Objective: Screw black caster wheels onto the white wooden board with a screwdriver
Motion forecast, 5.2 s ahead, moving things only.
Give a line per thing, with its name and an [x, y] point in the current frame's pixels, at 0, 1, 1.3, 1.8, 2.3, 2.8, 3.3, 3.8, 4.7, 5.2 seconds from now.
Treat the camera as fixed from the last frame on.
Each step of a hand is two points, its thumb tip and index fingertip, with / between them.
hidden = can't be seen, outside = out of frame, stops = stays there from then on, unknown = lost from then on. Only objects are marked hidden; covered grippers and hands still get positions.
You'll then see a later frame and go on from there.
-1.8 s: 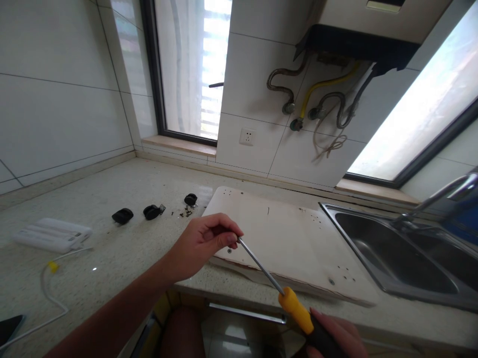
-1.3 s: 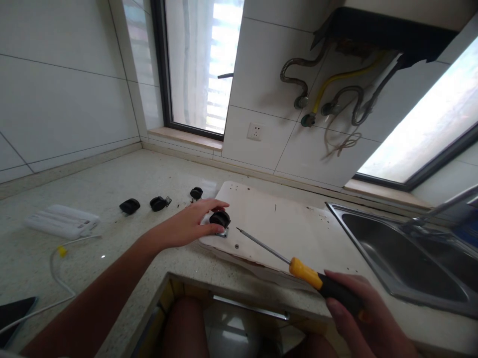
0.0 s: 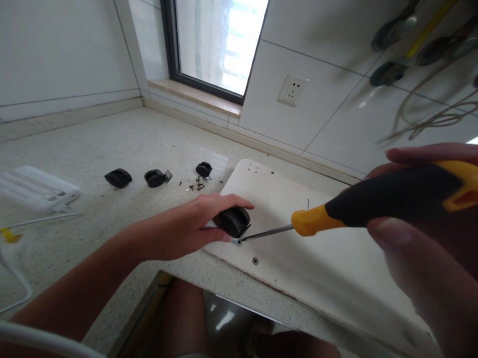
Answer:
yellow and black screwdriver: [317, 219] [286, 227] [277, 228] [284, 225] [276, 227] [278, 230] [283, 225] [285, 231] [277, 228] [285, 237]
small dark screw: [242, 240] [228, 259] [223, 271] [225, 272] [223, 272] [222, 274] [224, 267] [226, 264] [224, 274] hidden
left hand: [228, 233]/[252, 208] [236, 239]/[249, 212] [235, 240]/[247, 216] [239, 238]/[250, 213] [236, 241]/[252, 218] [235, 239]/[251, 218] [236, 240]/[249, 219] [235, 238]/[248, 218] [237, 241]/[252, 217] [241, 239]/[249, 204]
right hand: [371, 209]/[391, 153] [323, 189]/[313, 174] [278, 192]/[335, 199] [276, 184]/[296, 164] [269, 218]/[314, 172] [273, 239]/[315, 185] [276, 200]/[328, 174] [281, 226]/[336, 205] [294, 237]/[306, 189] [270, 210]/[315, 182]

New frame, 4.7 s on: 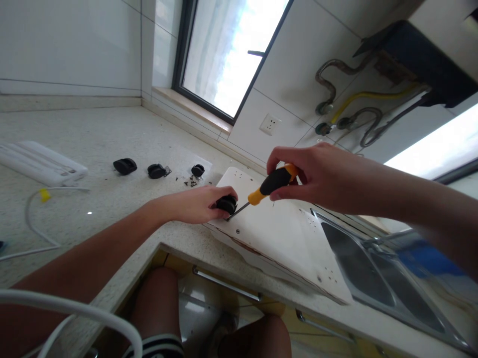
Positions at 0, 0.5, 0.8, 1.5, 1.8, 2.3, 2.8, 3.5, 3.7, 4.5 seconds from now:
yellow and black screwdriver: [257, 196] [260, 199] [262, 200] [264, 206] [261, 204] [259, 202] [255, 203] [254, 209] [250, 211] [259, 207]
black caster wheel: [226, 205] [230, 206] [232, 207] [235, 204] [231, 203] [230, 203] [228, 205] [226, 209] [226, 218] [225, 216]
left hand: [229, 215]/[238, 203] [232, 213]/[237, 195] [238, 207]/[235, 195] [240, 211]/[235, 207] [241, 209]/[235, 208] [238, 209]/[233, 207] [237, 210]/[231, 206] [232, 217]/[228, 213] [210, 249]/[235, 217] [217, 221]/[235, 216]
right hand: [264, 195]/[271, 180] [257, 181]/[275, 177] [254, 186]/[270, 176] [260, 197]/[286, 193] [266, 206]/[272, 187] [262, 202]/[271, 185] [259, 202]/[275, 187] [256, 210]/[262, 187] [251, 215]/[263, 190] [266, 198]/[272, 182]

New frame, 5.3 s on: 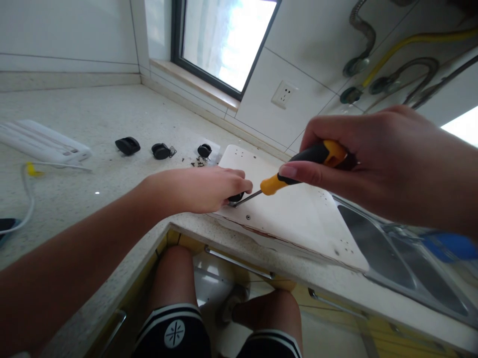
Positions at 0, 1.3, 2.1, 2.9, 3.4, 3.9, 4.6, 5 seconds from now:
yellow and black screwdriver: [273, 183] [258, 148] [268, 142] [264, 136] [258, 136] stops
small dark screw: hidden hidden [205, 133] [222, 124] [218, 122] [216, 123] [218, 122] [216, 126]
right hand: [275, 167]/[313, 169] [272, 132]/[264, 137] [293, 127]/[280, 142] [291, 125]/[277, 138] [281, 125]/[268, 137] stops

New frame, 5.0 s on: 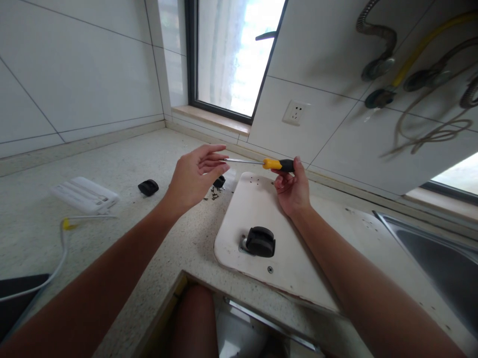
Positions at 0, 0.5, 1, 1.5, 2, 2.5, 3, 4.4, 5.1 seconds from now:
yellow and black screwdriver: [272, 164] [286, 161] [284, 162] [283, 162] [282, 163] [283, 163] [282, 163] [364, 196] [267, 242]
black caster wheel: [259, 242] [259, 242] [259, 243] [259, 245] [260, 245] [261, 242] [260, 241] [251, 245] [245, 238]
small dark screw: [226, 159] [246, 141] [243, 145] [241, 145] [239, 148] [239, 149] [239, 149] [267, 306] [215, 268]
left hand: [230, 166]/[226, 148] [247, 262]/[263, 230] [246, 249]/[263, 243] [241, 249]/[259, 244] [239, 248]/[267, 238] [230, 245]/[266, 236] [230, 246]/[256, 239] [242, 250]/[275, 226] [240, 231]/[260, 222]
right hand: [298, 150]/[285, 165] [306, 157]/[292, 163] [305, 155]/[292, 165] [305, 155]/[292, 164] [304, 153]/[292, 165] [304, 154]/[292, 165] [304, 156]/[291, 165] [458, 102]/[365, 148] [298, 204]/[304, 198]

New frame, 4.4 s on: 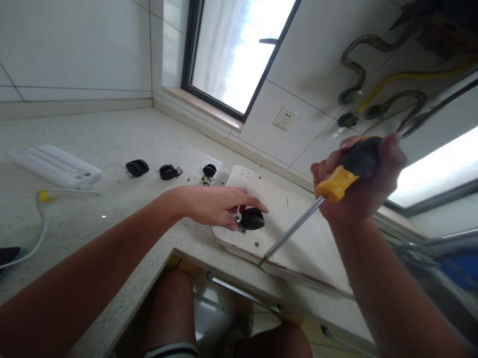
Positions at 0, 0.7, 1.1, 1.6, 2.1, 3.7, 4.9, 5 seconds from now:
yellow and black screwdriver: [335, 185] [276, 207] [269, 211] [264, 204] hidden [269, 206] [259, 206] [263, 208]
small dark screw: [261, 262] [234, 226] [233, 226] [228, 227] hidden [229, 228] stops
left hand: [237, 228]/[264, 211] [235, 213]/[252, 207] stops
right hand: [391, 132]/[341, 153] [303, 180]/[305, 178] [292, 186]/[297, 183] [272, 178]/[289, 176] unknown

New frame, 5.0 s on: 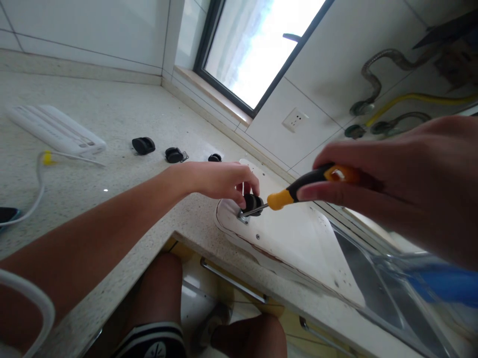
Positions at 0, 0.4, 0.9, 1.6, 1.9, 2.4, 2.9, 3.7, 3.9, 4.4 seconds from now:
yellow and black screwdriver: [280, 200] [284, 204] [280, 197] [281, 200] [282, 201] [281, 204] [280, 201] [288, 207] [293, 208] [303, 210]
right hand: [304, 187]/[328, 177] [298, 201]/[329, 192] [295, 198]/[312, 179] [296, 199]/[307, 171] [299, 203]/[310, 176] [303, 186]/[345, 185] [303, 195]/[347, 191] [332, 216]/[317, 193] unknown

